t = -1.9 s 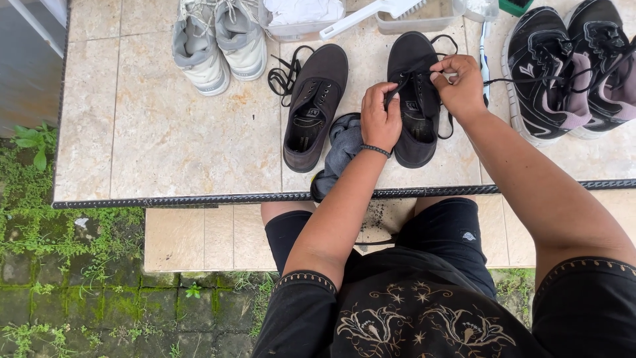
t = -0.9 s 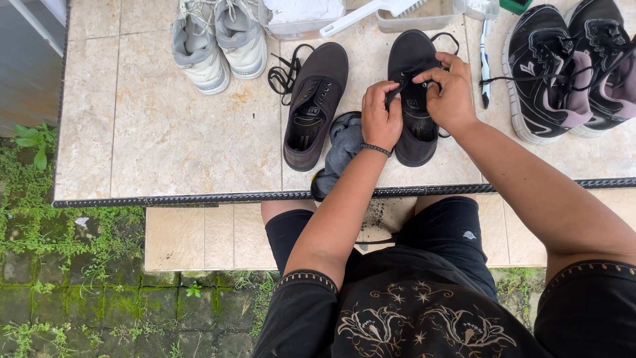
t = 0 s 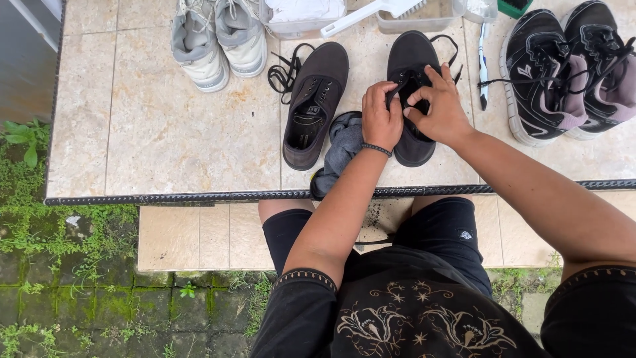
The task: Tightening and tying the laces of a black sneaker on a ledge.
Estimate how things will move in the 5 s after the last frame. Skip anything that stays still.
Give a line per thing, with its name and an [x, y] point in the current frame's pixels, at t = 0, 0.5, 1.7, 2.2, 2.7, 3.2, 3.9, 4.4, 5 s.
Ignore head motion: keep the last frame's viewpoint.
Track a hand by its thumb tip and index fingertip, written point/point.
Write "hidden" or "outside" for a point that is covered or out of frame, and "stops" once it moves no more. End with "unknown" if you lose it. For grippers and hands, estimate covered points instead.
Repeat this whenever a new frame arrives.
black shoelace: [429, 73] [440, 75] [440, 73] [451, 63] [452, 56] [438, 73] [440, 90] [437, 94] [436, 94]
left hand: [393, 98]/[397, 87] [395, 95]/[395, 85] [394, 99]/[396, 88] [393, 100]/[395, 89] [393, 101]/[395, 89] [393, 99]/[396, 88] [397, 104]/[410, 98] [409, 99]/[410, 97] [425, 93]/[421, 86]
right hand: [410, 110]/[408, 104] [411, 122]/[408, 114] [434, 78]/[434, 65] [459, 31]/[469, 29] [480, 11]/outside [419, 93]/[428, 77] [436, 98]/[441, 88] [428, 99]/[441, 94] [430, 101]/[438, 96]

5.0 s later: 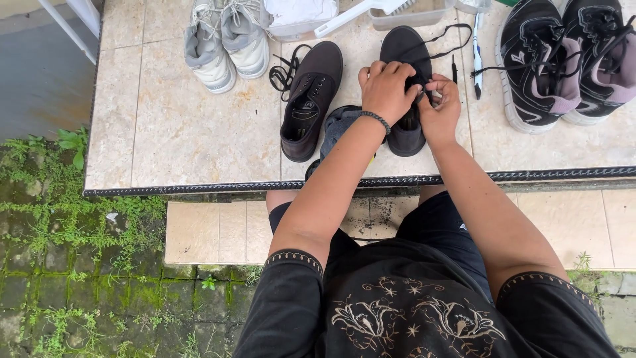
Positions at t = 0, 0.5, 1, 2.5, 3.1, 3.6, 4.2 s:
black shoelace: [427, 86] [407, 74] [420, 75] [419, 70] [389, 94] [405, 89] [412, 82]
left hand: [416, 85]/[412, 78] [382, 67]/[383, 71] [402, 88]/[399, 84] [403, 81]/[399, 87] [349, 125]/[345, 133] [389, 106]/[384, 92] [398, 108]/[390, 112]

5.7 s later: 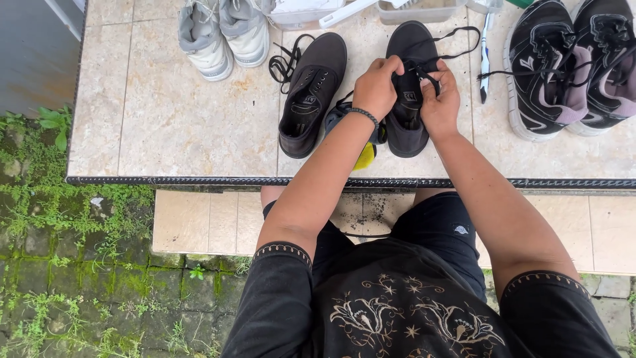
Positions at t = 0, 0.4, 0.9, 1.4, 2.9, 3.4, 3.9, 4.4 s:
black shoelace: [423, 74] [424, 76] [428, 76] [407, 104] [413, 71] [415, 72] [420, 64] [419, 68]
left hand: [382, 81]/[399, 74] [412, 78]/[403, 79] [413, 84]/[406, 86] [411, 167]/[404, 165] [409, 122]/[373, 92] stops
right hand: [426, 80]/[427, 77] [425, 84]/[427, 81] [428, 81]/[427, 80] [425, 83]/[426, 79] [426, 48]/[417, 51] [422, 53]/[413, 59] [458, 24]/[448, 23] [432, 33]/[431, 34]

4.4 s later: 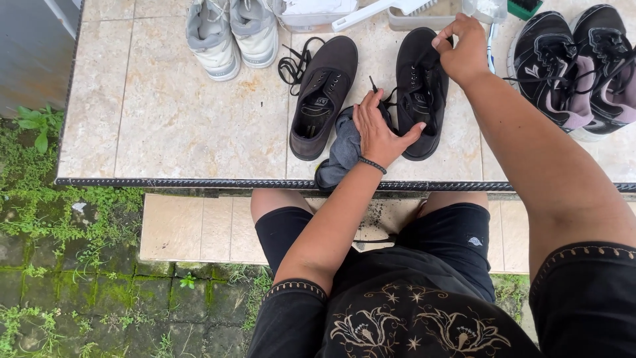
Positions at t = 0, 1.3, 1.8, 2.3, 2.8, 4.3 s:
black shoelace: [425, 74] [427, 117] [426, 163] [444, 178] [442, 170] [471, 172]
left hand: [422, 124]/[381, 92] [408, 116]/[413, 93] [415, 173]/[425, 155] [448, 211]/[465, 201] [447, 226]/[472, 218] [457, 191]/[446, 160]
right hand: [438, 41]/[438, 41] [438, 131]/[439, 137] [424, 175]/[427, 166] [454, 218]/[466, 212] [429, 216]/[430, 206] [507, 222]/[499, 215]

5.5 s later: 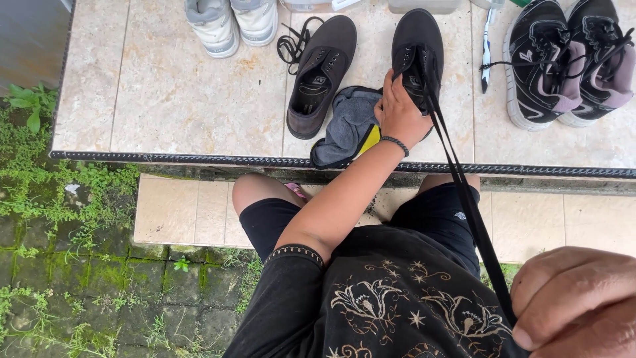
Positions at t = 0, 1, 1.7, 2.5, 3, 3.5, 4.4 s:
black shoelace: [467, 199] [441, 130] [442, 119] [439, 118] [441, 113] [439, 110] [439, 105]
left hand: [431, 111]/[399, 75] [429, 104]/[434, 108] [407, 118]/[423, 111] [417, 109]/[431, 101] [413, 114]/[432, 99] [433, 109]/[435, 99] [438, 114]/[431, 112]
right hand: outside [469, 66]/[468, 68] [422, 55]/[424, 55] [417, 56]/[421, 55] [419, 56]/[424, 53] [418, 54]/[422, 56] [419, 49]/[422, 50]

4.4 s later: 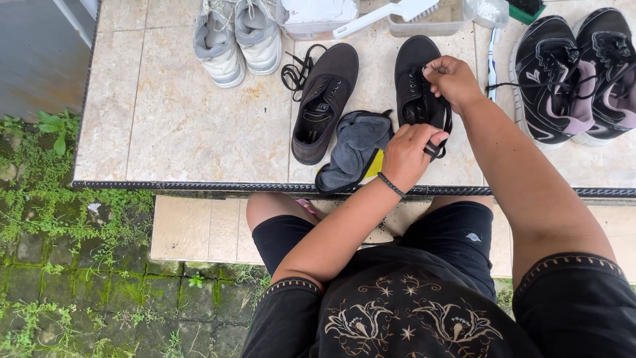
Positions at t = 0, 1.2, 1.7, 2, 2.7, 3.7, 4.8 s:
black shoelace: [446, 124] [443, 153] [442, 164] [438, 161] [451, 136] [423, 158] [417, 128]
left hand: [443, 139]/[436, 136] [414, 144]/[429, 115] [397, 103]/[400, 93] [397, 106]/[400, 94] [431, 141]/[439, 130] [430, 161]/[408, 173] [401, 80]/[403, 83]
right hand: [424, 70]/[426, 71] [450, 99]/[448, 96] [454, 115]/[458, 101] [437, 128]/[438, 127] [448, 141]/[460, 126] [423, 169]/[421, 160] [421, 83]/[423, 85]

